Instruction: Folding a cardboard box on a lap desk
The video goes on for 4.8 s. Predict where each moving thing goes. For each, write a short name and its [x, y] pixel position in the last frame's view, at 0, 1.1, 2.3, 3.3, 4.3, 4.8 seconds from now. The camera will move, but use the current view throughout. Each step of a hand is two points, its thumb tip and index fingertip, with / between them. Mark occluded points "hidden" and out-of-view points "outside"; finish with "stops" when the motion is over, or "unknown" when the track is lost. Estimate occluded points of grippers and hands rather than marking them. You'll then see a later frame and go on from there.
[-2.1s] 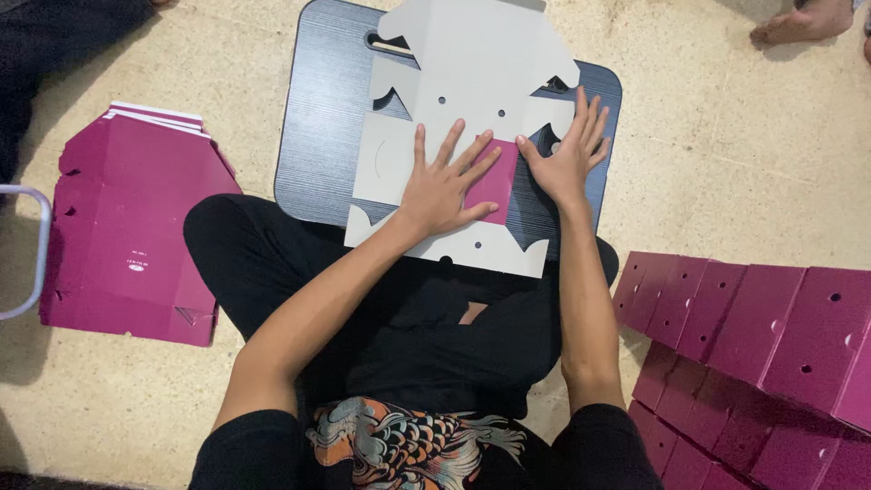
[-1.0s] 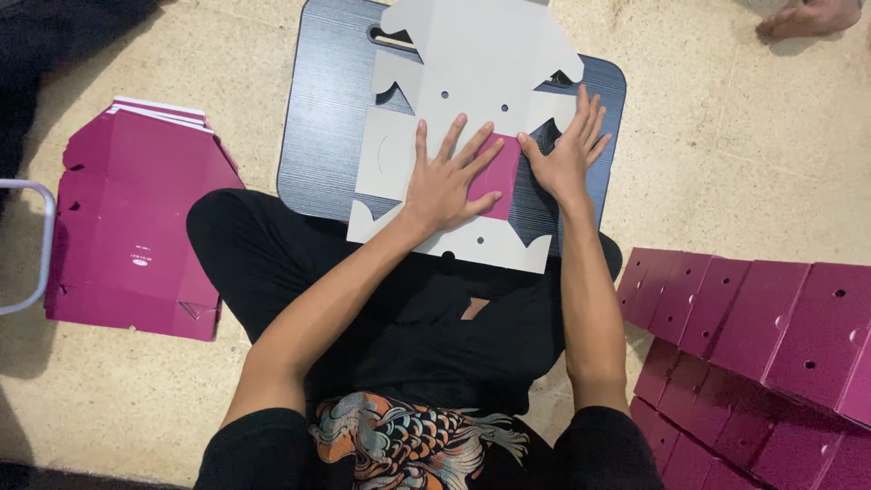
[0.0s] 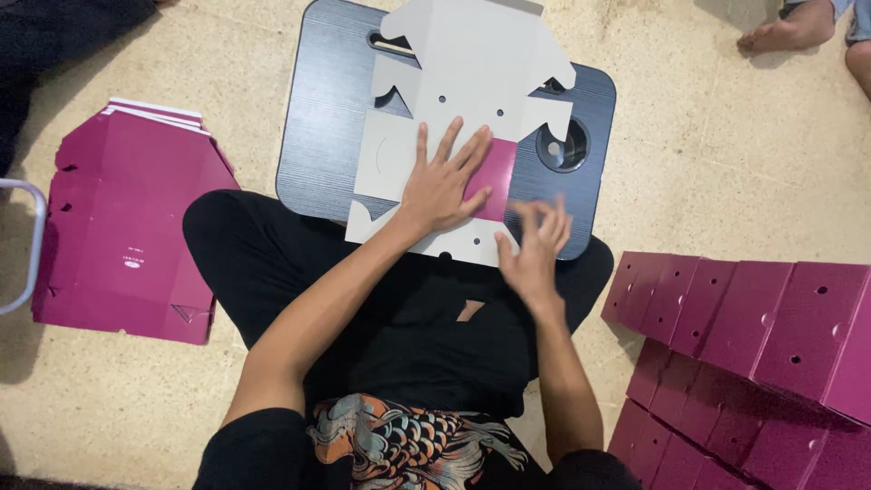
left hand: [491, 188]/[494, 136] [452, 193]/[455, 153] [397, 162]/[363, 125] [425, 182]/[429, 130] [414, 164]/[420, 141] [428, 166]/[428, 118]
right hand: [494, 239]/[510, 208] [450, 191]/[465, 141] [444, 183]/[465, 140] [452, 181]/[466, 143] [429, 182]/[445, 131] [435, 177]/[450, 129]

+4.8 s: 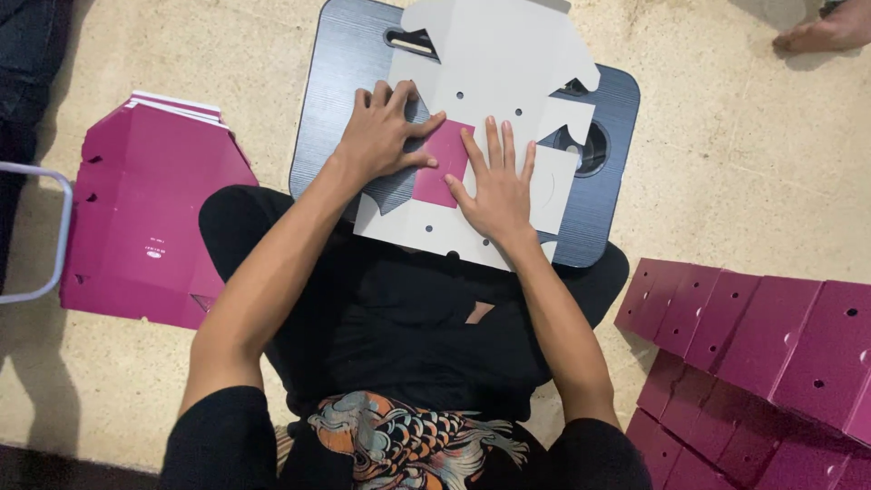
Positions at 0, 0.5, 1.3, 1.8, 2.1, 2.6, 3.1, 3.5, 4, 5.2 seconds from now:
left hand: [440, 165]/[442, 115] [422, 215]/[443, 122] [432, 138]/[444, 121] [419, 196]/[444, 122] [413, 207]/[444, 121] [426, 156]/[442, 132] [432, 159]/[439, 121] [416, 209]/[444, 113] [421, 206]/[434, 122] [415, 201]/[438, 112]

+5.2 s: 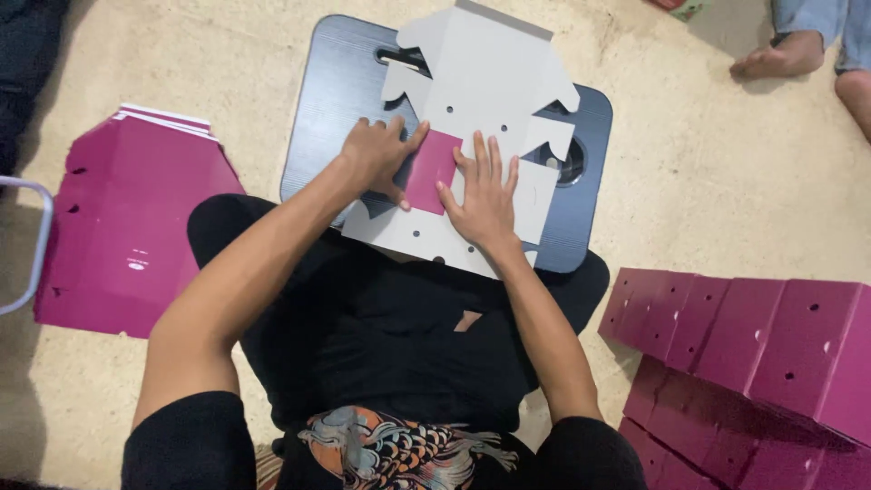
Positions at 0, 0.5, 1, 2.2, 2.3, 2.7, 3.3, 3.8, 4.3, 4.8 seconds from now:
left hand: [405, 212]/[427, 128] [425, 183]/[425, 136] [409, 205]/[430, 134] [413, 207]/[426, 136] [411, 206]/[426, 133] [409, 217]/[430, 135] [410, 209]/[430, 138] [429, 180]/[426, 130] [402, 218]/[449, 154] [429, 275]/[436, 198]
right hand: [436, 185]/[454, 151] [436, 184]/[454, 153] [438, 185]/[455, 153] [438, 185]/[455, 156] [438, 185]/[454, 155] [439, 185]/[456, 156] [447, 178]/[462, 167] [470, 173]/[466, 153] [464, 171]/[464, 167] [480, 175]/[478, 174]

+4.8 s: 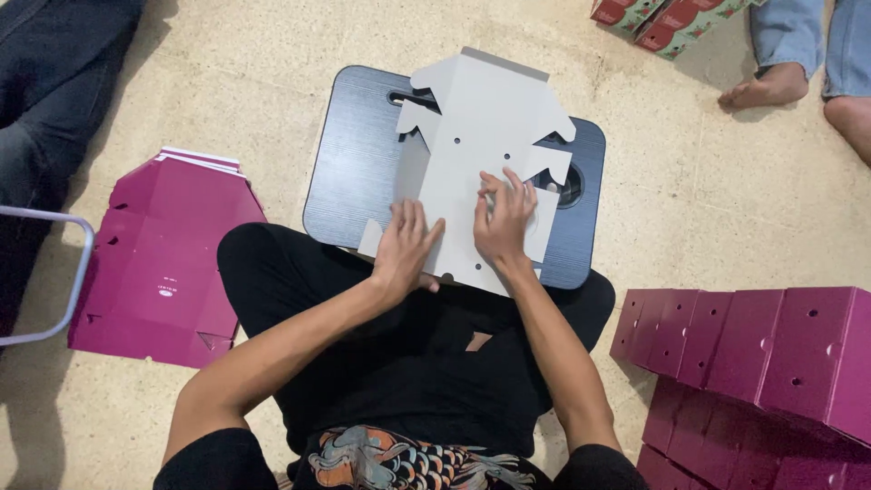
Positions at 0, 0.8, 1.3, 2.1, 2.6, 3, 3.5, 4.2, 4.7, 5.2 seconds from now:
left hand: [438, 294]/[443, 222] [432, 223]/[454, 203] [449, 244]/[449, 211] [438, 245]/[453, 213] [441, 247]/[454, 213] [439, 238]/[455, 213] [434, 245]/[449, 213] [427, 226]/[448, 211] [436, 234]/[448, 217] [433, 231]/[452, 211]
right hand: [483, 199]/[481, 197] [476, 224]/[470, 215] [450, 236]/[463, 189] [452, 247]/[471, 196] [440, 245]/[474, 190] [460, 250]/[481, 189] [452, 247]/[483, 189] [460, 251]/[493, 194] [470, 252]/[499, 187] [458, 252]/[494, 195]

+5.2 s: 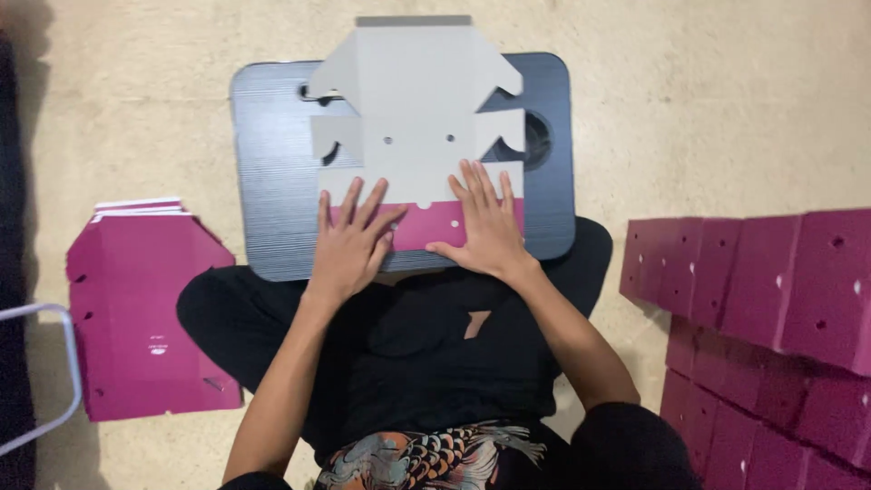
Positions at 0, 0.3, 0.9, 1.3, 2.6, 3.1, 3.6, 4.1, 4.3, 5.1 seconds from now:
white and magenta cardboard box blank: [419, 142] [420, 144] [417, 145] [414, 143] [417, 149] [416, 145] [447, 134] [466, 177] [466, 193] [461, 169]
left hand: [391, 237]/[406, 208] [398, 246]/[409, 214] [398, 249]/[395, 213] [396, 247]/[397, 221] [386, 251]/[393, 221] [418, 248]/[383, 193] [396, 209]/[377, 192] [361, 202]/[330, 153] [376, 240]/[362, 185] [376, 238]/[372, 208]
right hand: [424, 252]/[449, 178] [431, 250]/[451, 176] [393, 264]/[402, 164] [449, 244]/[476, 160] [448, 237]/[480, 159] [449, 236]/[478, 165] [461, 244]/[470, 195] [399, 259]/[385, 209] [398, 257]/[385, 205] [387, 231]/[384, 193]

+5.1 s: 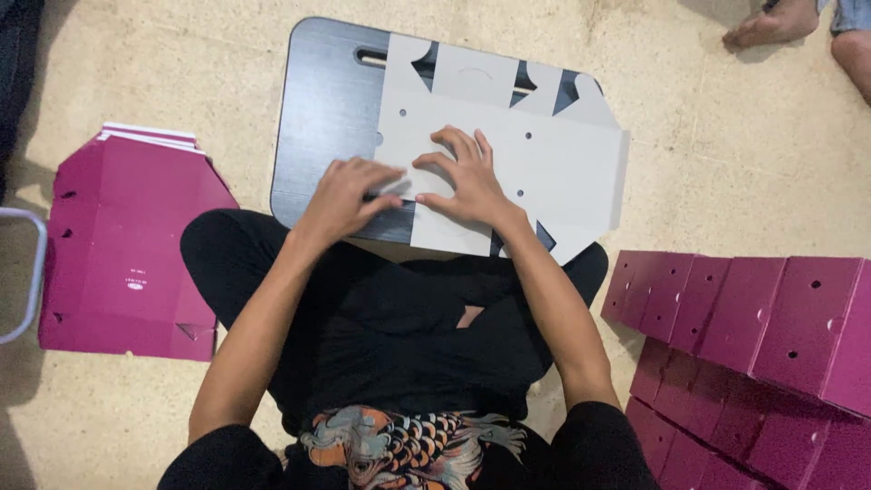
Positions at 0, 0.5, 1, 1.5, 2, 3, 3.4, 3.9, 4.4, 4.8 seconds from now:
white and magenta cardboard box blank: [498, 157] [499, 161] [499, 158] [497, 160] [495, 162] [498, 159] [493, 157] [471, 155] stops
left hand: [407, 203]/[406, 175] [407, 169]/[399, 157] [401, 206]/[394, 168] [394, 197]/[396, 168] [398, 201]/[394, 164] [399, 200]/[333, 113] [390, 198]/[327, 117] [358, 182]/[363, 147] stops
right hand: [413, 202]/[417, 165] [413, 206]/[415, 162] [408, 198]/[412, 162] [399, 199]/[415, 163] [396, 200]/[394, 148] [388, 195]/[413, 153] [376, 197]/[405, 150] [358, 189]/[384, 138] [359, 198]/[393, 117] [360, 195]/[394, 115]

